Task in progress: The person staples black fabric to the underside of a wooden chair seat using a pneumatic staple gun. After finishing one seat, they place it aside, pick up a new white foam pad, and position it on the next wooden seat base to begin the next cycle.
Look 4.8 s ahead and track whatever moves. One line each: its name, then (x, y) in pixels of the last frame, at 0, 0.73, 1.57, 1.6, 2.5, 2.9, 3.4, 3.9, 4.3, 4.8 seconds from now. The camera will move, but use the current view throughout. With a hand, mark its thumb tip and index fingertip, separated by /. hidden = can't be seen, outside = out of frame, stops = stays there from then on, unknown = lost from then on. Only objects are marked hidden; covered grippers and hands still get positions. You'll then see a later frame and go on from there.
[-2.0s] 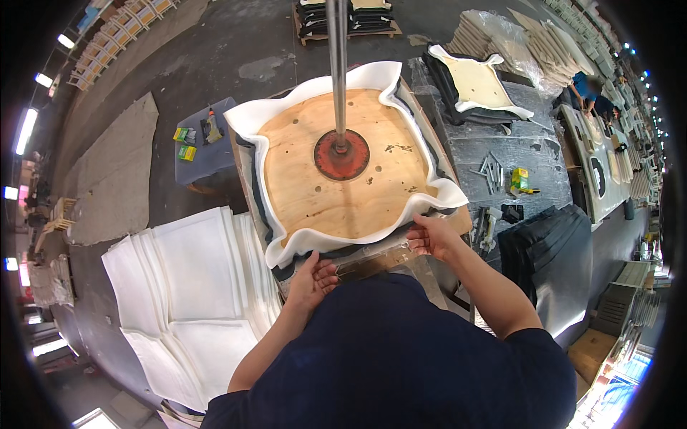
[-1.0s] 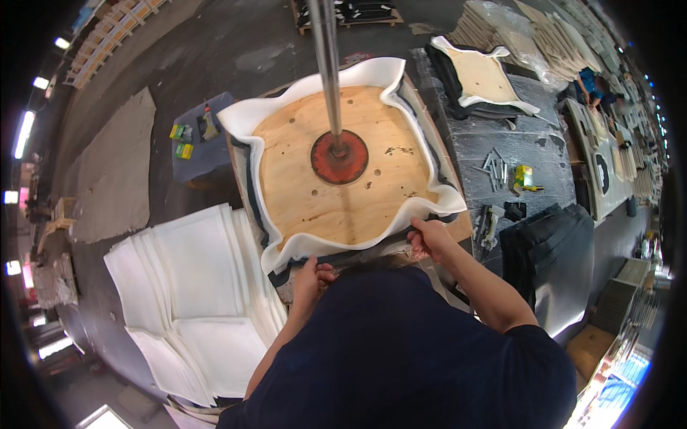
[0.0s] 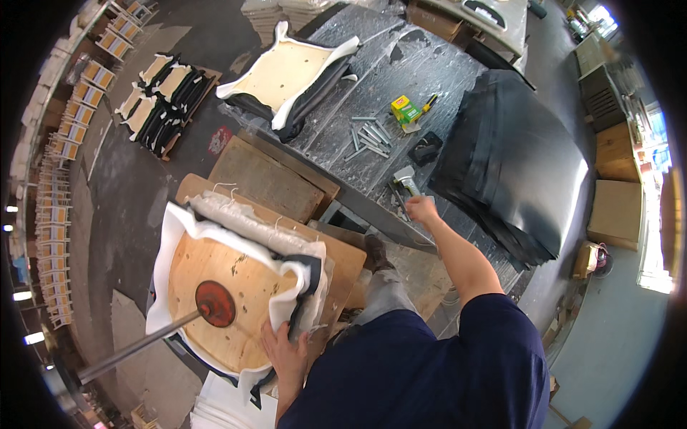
wooden chair seat with white foam and black fabric: (228, 297) (228, 300) (229, 302) (229, 302) (229, 295) (230, 295) (219, 313) (221, 307) (225, 303) (226, 301)
pneumatic staple gun: (406, 188) (409, 194) (335, 304) (334, 303) (305, 295) (305, 294) (300, 286) (300, 278) (313, 347) (300, 348)
left hand: (304, 334)/(286, 322) (300, 328)/(290, 330) (297, 308)/(293, 307) (297, 307)/(294, 306) (294, 302)/(293, 302) (294, 301)/(294, 299) (289, 365)/(277, 365) (285, 354)/(281, 356) (278, 348)/(277, 351) (280, 346)/(278, 349)
right hand: (402, 204)/(403, 203) (399, 197)/(403, 181) (325, 319)/(329, 309) (324, 319)/(330, 309) (296, 311)/(307, 305) (294, 311)/(304, 303) (293, 306)/(303, 296) (292, 301)/(304, 287) (304, 361)/(305, 346) (292, 361)/(296, 350)

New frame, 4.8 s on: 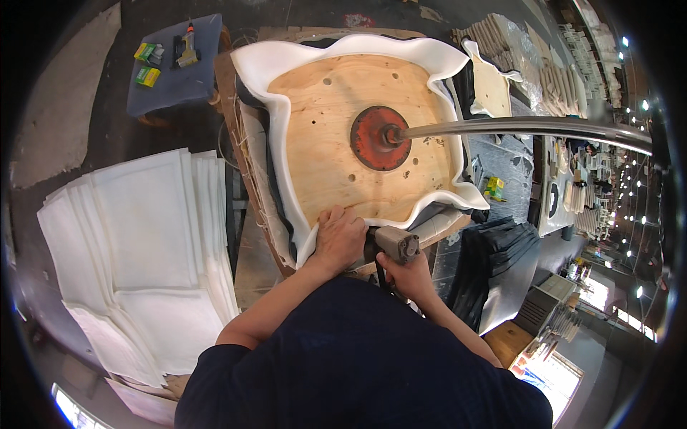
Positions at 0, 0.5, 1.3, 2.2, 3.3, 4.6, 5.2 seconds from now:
pneumatic staple gun: (393, 251) (397, 251) (448, 217) (441, 220) (434, 227) (430, 237) (425, 233)
left hand: (365, 230)/(359, 232) (362, 223)/(355, 223) (420, 210)/(414, 204) (416, 215)/(411, 211) (406, 222)/(400, 219) (399, 229)/(391, 223) (397, 229)/(393, 224)
right hand: (378, 257)/(382, 248) (383, 255)/(386, 244) (436, 221)/(437, 223) (429, 228)/(433, 221) (422, 236)/(425, 228) (415, 244)/(418, 234) (410, 239)/(414, 232)

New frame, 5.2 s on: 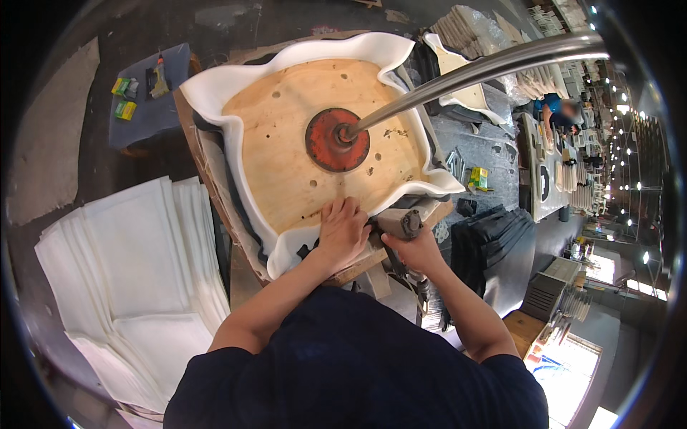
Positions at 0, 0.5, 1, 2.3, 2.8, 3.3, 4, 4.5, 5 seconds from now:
wooden chair seat with white foam and black fabric: (331, 145) (330, 144) (328, 144) (330, 145) (330, 146) (327, 145) (329, 178) (333, 162) (339, 155)
pneumatic staple gun: (398, 228) (394, 231) (389, 234) (383, 243) (379, 243) (375, 244) (439, 212) (416, 285) (394, 272)
left hand: (369, 229)/(364, 223) (366, 229)/(359, 224) (360, 230)/(354, 223) (351, 231)/(351, 223) (346, 235)/(343, 197) (332, 223)/(339, 195) (236, 241)/(241, 231) (271, 228)/(275, 210) (323, 239)/(318, 236)
right hand: (383, 237)/(388, 229) (379, 241)/(384, 233) (374, 244)/(379, 236) (365, 252)/(373, 240) (361, 251)/(369, 243) (360, 251)/(368, 232) (426, 213)/(446, 188) (396, 300)/(407, 264) (378, 273)/(382, 272)

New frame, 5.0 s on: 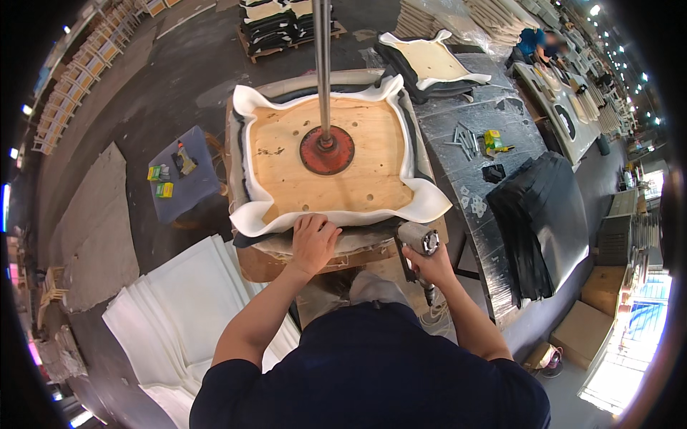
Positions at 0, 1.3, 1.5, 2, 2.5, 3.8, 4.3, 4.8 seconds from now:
pneumatic staple gun: (418, 245) (415, 203) (412, 194) (411, 192) (411, 188) (422, 177) (419, 183) (388, 220)
left hand: (340, 232)/(335, 230) (385, 199)/(379, 200) (386, 196)/(380, 198) (388, 196)/(384, 199) (388, 196)/(384, 200) (356, 238)/(351, 233) (350, 229)/(343, 230) (351, 220)/(345, 221)
right hand: (401, 249)/(408, 249) (402, 206)/(406, 209) (398, 198)/(405, 205) (398, 196)/(407, 203) (398, 195)/(406, 200) (403, 186)/(414, 184) (402, 190)/(414, 189) (371, 229)/(378, 224)

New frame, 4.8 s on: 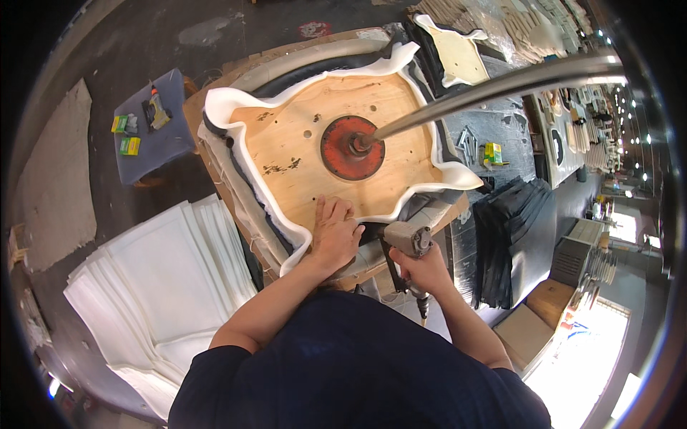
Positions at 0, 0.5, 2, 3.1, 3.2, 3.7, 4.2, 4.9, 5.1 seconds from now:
pneumatic staple gun: (406, 245) (394, 244) (432, 204) (430, 207) (431, 210) (426, 205) (423, 213) (421, 215) (425, 220)
left hand: (363, 231)/(355, 229) (365, 231)/(358, 228) (406, 203)/(402, 197) (398, 213)/(393, 208) (398, 212)/(393, 209) (398, 210)/(392, 206) (396, 212)/(391, 208) (391, 211)/(388, 207) (386, 208)/(382, 205)
right hand: (389, 252)/(393, 244) (377, 252)/(384, 240) (421, 213)/(426, 212) (417, 218)/(423, 209) (420, 221)/(424, 215) (414, 216)/(421, 205) (411, 225)/(419, 214) (407, 226)/(416, 219) (412, 227)/(418, 222)

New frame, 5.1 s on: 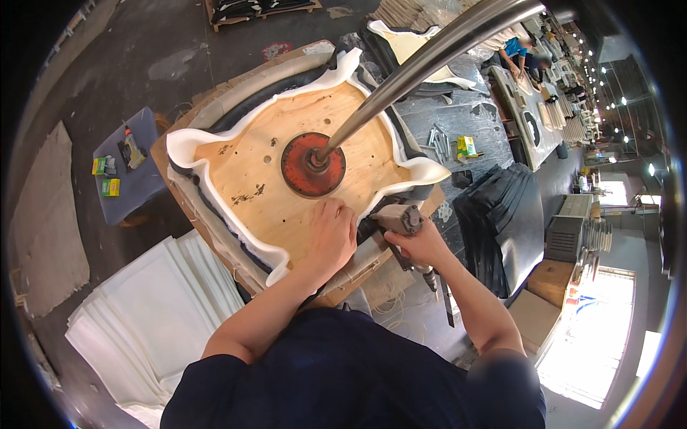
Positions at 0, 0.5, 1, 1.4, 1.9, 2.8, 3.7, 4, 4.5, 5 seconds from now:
pneumatic staple gun: (398, 225) (395, 235) (387, 233) (388, 235) (383, 231) (383, 232) (378, 237) (379, 242) (376, 242) (364, 241)
left hand: (356, 219)/(352, 217) (361, 230)/(354, 228) (361, 228)/(357, 228) (359, 225)/(355, 224) (358, 224)/(354, 224) (353, 217)/(352, 213) (350, 223)/(352, 224) (353, 226)/(356, 223) (352, 217)/(351, 217) (296, 224)/(297, 220)
right hand: (385, 234)/(392, 227) (383, 247)/(389, 236) (374, 244)/(381, 228) (376, 248)/(384, 238) (371, 243)/(380, 228) (371, 243)/(379, 237) (363, 247)/(373, 244) (364, 252)/(372, 254) (360, 250)/(369, 250) (348, 250)/(358, 235)

